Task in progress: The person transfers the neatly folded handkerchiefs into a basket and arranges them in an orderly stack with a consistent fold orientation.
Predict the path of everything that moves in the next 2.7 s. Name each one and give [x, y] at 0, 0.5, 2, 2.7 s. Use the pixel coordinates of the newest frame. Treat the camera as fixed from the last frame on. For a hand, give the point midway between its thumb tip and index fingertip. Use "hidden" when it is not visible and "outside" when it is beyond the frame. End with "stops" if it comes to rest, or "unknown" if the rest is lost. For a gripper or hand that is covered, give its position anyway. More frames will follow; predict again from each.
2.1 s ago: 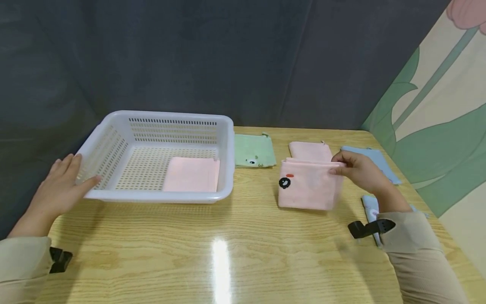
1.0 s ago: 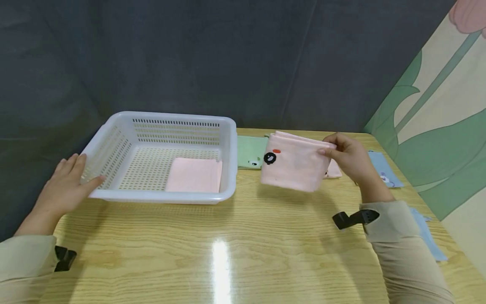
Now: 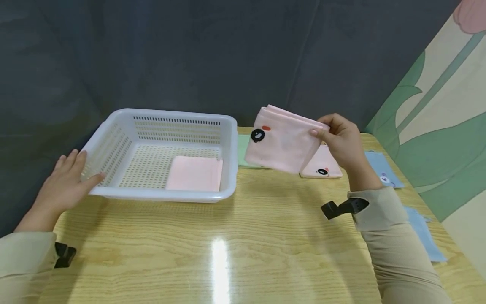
folded pink handkerchief: [283, 141] [273, 138] [225, 135] [206, 141]
right hand: [317, 129] [308, 124] [258, 117] [240, 122]

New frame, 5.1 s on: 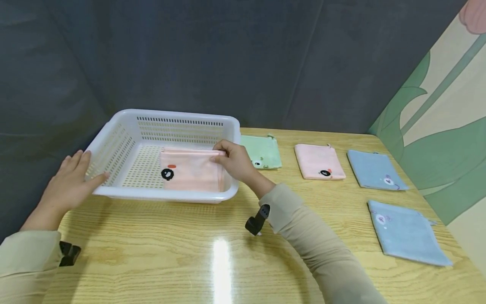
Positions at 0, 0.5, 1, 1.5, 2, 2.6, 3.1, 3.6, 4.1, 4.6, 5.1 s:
right hand: [217, 156] [216, 155] [215, 152] [213, 151] [216, 154] [218, 148] [215, 144] [220, 140] [234, 137] [256, 140] [274, 146]

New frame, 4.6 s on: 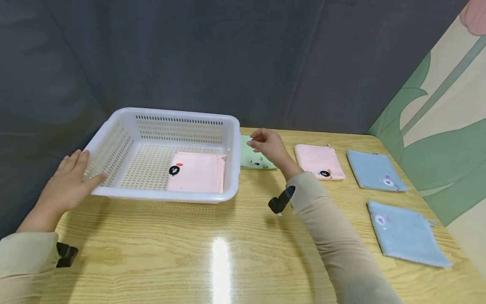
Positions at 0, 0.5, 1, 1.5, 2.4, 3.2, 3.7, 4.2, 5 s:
folded green handkerchief: [254, 156] [254, 156] [254, 156] [254, 156] [258, 152] [258, 152] [259, 154] [258, 154] [263, 151]
right hand: [255, 140] [273, 146] [281, 151] [283, 156] [282, 160] [280, 161] [280, 161] [282, 156] [283, 149]

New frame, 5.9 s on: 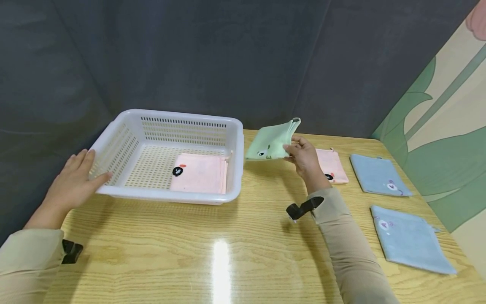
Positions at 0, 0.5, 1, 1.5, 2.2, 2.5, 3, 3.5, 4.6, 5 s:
folded green handkerchief: [271, 142] [274, 133] [277, 128] [266, 128] [242, 139] [230, 143] [218, 147] [204, 152] [189, 163] [192, 166]
right hand: [291, 142] [296, 134] [299, 129] [290, 129] [265, 138] [253, 139] [238, 142] [225, 145] [205, 155] [213, 163]

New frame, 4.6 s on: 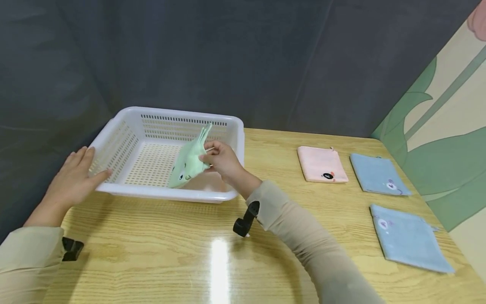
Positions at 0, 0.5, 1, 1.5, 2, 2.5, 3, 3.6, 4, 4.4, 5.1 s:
folded green handkerchief: [190, 161] [193, 165] [195, 165] [196, 168] [201, 171] stops
right hand: [205, 153] [213, 161] [219, 164] [223, 162] [229, 160] [242, 159] [252, 159] [263, 160] [273, 163] [279, 161] [294, 164]

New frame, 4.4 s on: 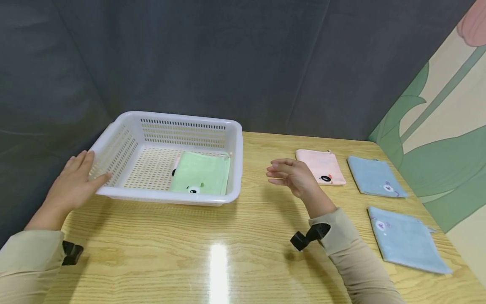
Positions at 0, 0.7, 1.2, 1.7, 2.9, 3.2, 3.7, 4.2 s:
right hand: [277, 164] [293, 167] [304, 171] [313, 175] [336, 179] [343, 180] [349, 180] [347, 178]

